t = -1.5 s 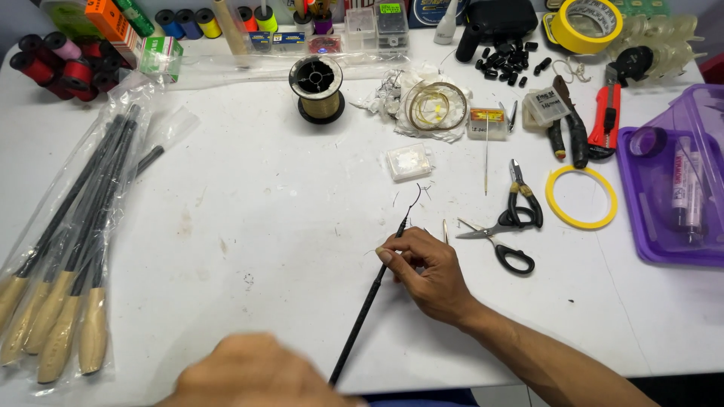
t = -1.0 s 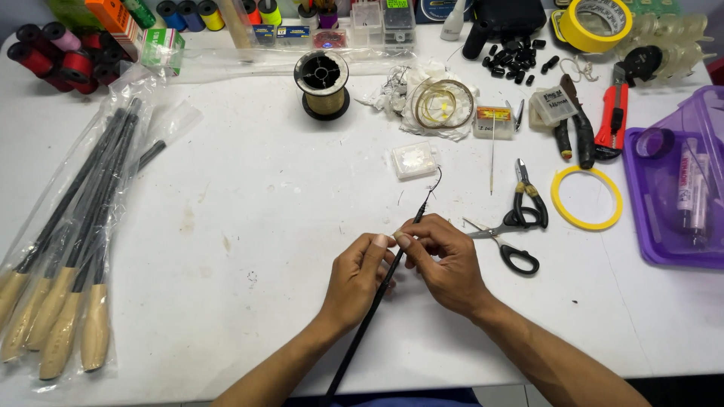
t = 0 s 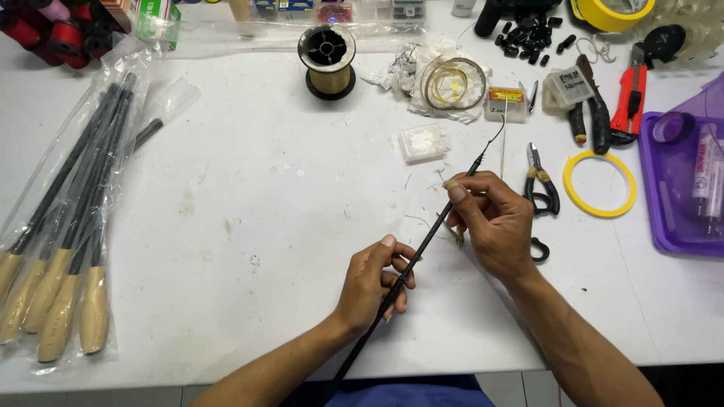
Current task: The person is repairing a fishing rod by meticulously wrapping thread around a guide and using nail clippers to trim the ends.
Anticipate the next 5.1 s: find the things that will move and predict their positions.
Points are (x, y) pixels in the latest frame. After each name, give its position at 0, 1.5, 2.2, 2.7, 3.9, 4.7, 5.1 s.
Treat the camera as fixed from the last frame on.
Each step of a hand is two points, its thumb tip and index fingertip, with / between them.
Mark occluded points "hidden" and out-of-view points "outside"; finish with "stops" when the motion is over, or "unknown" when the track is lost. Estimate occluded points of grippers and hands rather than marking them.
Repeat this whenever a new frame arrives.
black fishing rod: (405, 275) (399, 260) (376, 298) (372, 304) (383, 294) (385, 285) (373, 277)
left hand: (390, 236)/(416, 260) (409, 252)/(409, 257) (364, 225)/(386, 228) (367, 226)/(386, 229) (386, 236)/(400, 241) (412, 254)/(413, 246) (396, 244)/(402, 238)
right hand: (454, 191)/(449, 190) (458, 194)/(452, 199) (401, 250)/(397, 250) (389, 264)/(384, 261) (409, 245)/(404, 241) (454, 210)/(421, 207) (473, 207)/(456, 160)

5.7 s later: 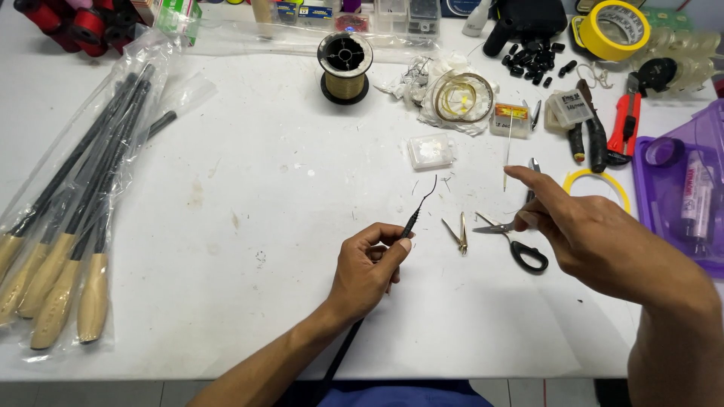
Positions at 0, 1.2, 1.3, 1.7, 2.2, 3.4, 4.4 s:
black fishing rod: (382, 275) (399, 276) (398, 274) (399, 262) (403, 263) (396, 259) (398, 272)
left hand: (408, 243)/(412, 244) (427, 241)/(433, 231) (428, 240)/(432, 230) (427, 236)/(418, 220) (430, 239)/(430, 214) (419, 234)/(424, 207) (419, 235)/(432, 212)
right hand: (538, 232)/(506, 174) (441, 215)/(440, 209) (443, 221)/(442, 216) (462, 221)/(463, 215) (461, 224)/(464, 215) (452, 244)/(453, 196) (447, 243)/(432, 195)

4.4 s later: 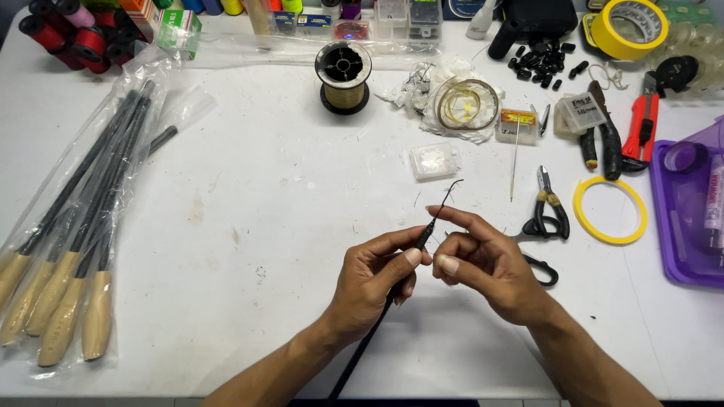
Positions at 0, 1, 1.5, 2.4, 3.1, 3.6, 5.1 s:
black fishing rod: (394, 292) (403, 306) (409, 292) (411, 295) stops
left hand: (415, 254)/(429, 228) (426, 265)/(449, 250) (435, 253)/(434, 231) (436, 248)/(438, 250) (433, 246)/(434, 248) (436, 254)/(436, 256) (434, 252)/(434, 254)
right hand: (445, 262)/(430, 210) (451, 252)/(439, 238) (449, 248)/(444, 246) (451, 251)/(446, 245) (463, 255)/(459, 258) (471, 260)/(473, 267) (467, 263)/(464, 262)

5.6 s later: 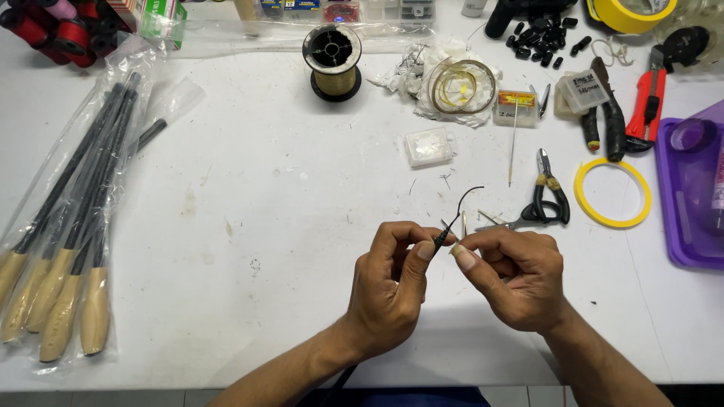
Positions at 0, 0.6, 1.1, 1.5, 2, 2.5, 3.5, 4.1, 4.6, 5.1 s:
black fishing rod: (402, 294) (401, 292) (400, 293) (404, 296) (399, 294) (402, 294) (409, 301) (396, 291) (361, 276) (354, 271)
thin wrapping thread: (447, 245) (446, 246) (446, 247) (442, 251) (442, 250) (445, 246) hidden (453, 236) (441, 227) (436, 232)
left hand: (428, 247)/(430, 246) (424, 245)/(426, 244) (427, 246)/(426, 245) (430, 247)/(428, 244) (424, 244)/(424, 244) (428, 244)/(427, 248) (428, 271)/(426, 253) (426, 251)/(428, 233) (390, 236)/(386, 212) (380, 229)/(378, 207)
right hand: (462, 253)/(461, 253) (461, 256)/(460, 256) (462, 256)/(461, 256) (453, 263)/(448, 259) (455, 259)/(450, 256) (450, 256)/(448, 250) (454, 255)/(454, 257) (482, 240)/(471, 243) (494, 240)/(494, 246) (490, 254)/(493, 262)

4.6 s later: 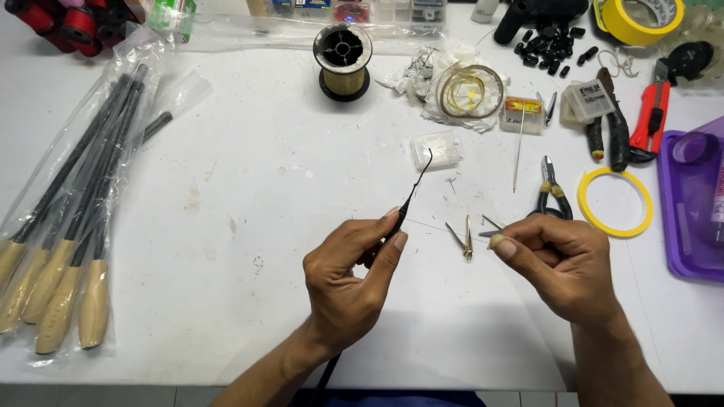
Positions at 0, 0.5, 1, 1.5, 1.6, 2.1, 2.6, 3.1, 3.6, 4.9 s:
left hand: (399, 238)/(396, 214) (388, 231)/(387, 209) (382, 228)/(394, 208) (392, 234)/(397, 214) (392, 234)/(398, 215) (386, 235)/(407, 216) (391, 236)/(400, 214) (398, 242)/(397, 224) (391, 236)/(401, 225) (387, 232)/(410, 238)
right hand: (500, 245)/(500, 252) (496, 259)/(499, 267) (494, 242)/(493, 249) (494, 244)/(494, 252) (494, 244)/(494, 251) (494, 245)/(493, 252) (509, 246)/(507, 251) (492, 250)/(492, 258) stops

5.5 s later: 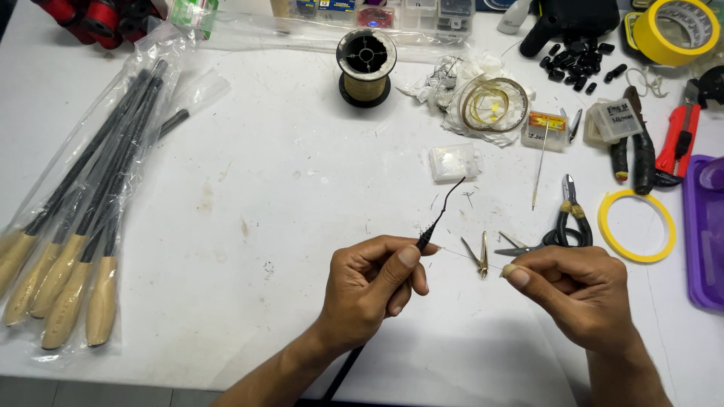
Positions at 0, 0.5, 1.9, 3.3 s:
black fishing rod: (391, 288) (397, 293) (409, 312) (437, 329)
metal nail clippers: (480, 257) (480, 257) (480, 257) (540, 278)
left hand: (411, 251)/(435, 251) (425, 262)/(432, 251) (463, 269)/(462, 268) (508, 282)/(506, 289)
right hand: (513, 274)/(514, 280) (509, 274)/(511, 282) (512, 266)/(499, 256) (539, 306)/(596, 282)

